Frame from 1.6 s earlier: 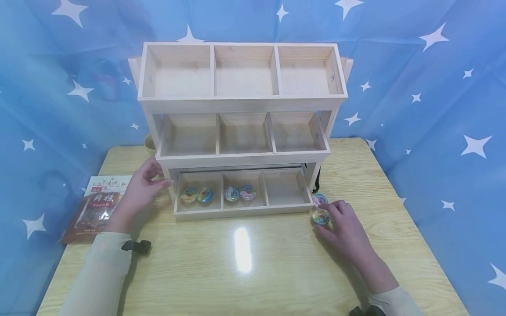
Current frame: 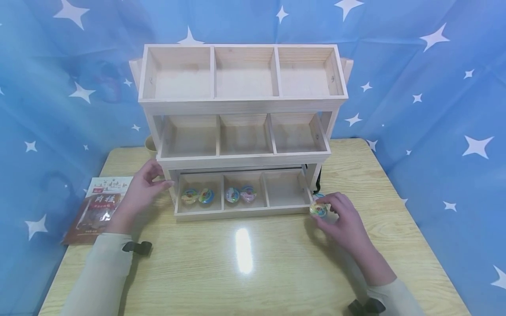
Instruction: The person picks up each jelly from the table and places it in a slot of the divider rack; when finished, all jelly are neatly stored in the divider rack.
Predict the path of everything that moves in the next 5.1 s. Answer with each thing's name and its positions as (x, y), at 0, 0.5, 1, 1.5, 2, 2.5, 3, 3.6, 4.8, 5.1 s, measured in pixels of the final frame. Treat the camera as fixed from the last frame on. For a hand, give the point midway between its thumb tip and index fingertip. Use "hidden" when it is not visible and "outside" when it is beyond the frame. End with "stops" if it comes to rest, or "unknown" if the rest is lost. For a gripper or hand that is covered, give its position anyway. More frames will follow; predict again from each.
yellow jelly cup: (318, 211) (294, 198) (279, 191) (276, 190) stops
right hand: (323, 211) (299, 199) (283, 193) (279, 193) (280, 195) (280, 195) (301, 198) (329, 202) (332, 203) (323, 198)

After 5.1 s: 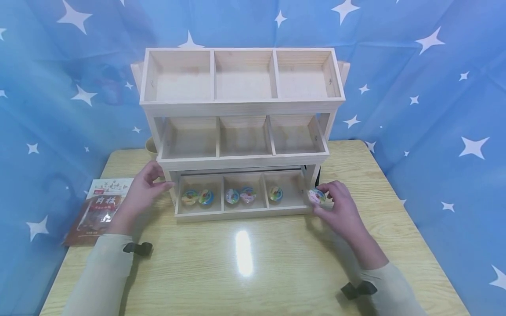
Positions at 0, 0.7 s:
pink jelly cup: (316, 197) (294, 193)
right hand: (322, 198) (300, 192)

